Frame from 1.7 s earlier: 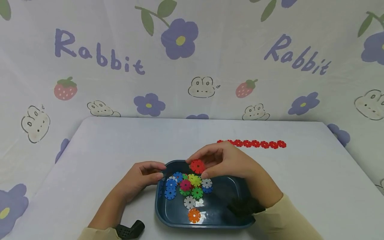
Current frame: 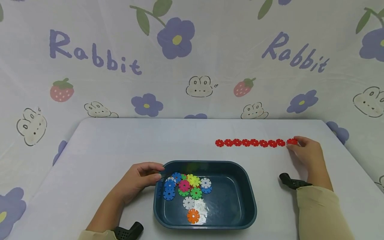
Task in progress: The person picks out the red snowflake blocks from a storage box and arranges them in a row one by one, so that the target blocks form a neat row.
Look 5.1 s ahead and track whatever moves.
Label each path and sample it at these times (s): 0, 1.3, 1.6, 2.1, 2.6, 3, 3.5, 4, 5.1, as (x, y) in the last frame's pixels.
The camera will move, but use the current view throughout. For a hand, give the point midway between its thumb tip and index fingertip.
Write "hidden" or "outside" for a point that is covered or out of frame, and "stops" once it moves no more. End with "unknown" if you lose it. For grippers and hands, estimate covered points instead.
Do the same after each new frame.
red snowflake block: hidden hidden hidden hidden hidden (190, 191) (190, 191) (184, 197) (174, 185)
yellow snowflake block: (194, 181) (194, 181) (194, 181) (194, 181) (191, 184) (178, 183) (165, 199) stops
right hand: (286, 138) (287, 132) (273, 116) (206, 150) (200, 182) (189, 180) (194, 183) (191, 190) (175, 178)

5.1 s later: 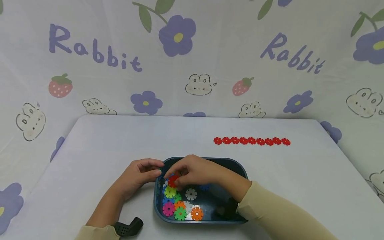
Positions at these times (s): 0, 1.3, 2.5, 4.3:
red snowflake block: (174, 181) (229, 128) (297, 134) hidden
right hand: (175, 175) (226, 128) (289, 132) unknown

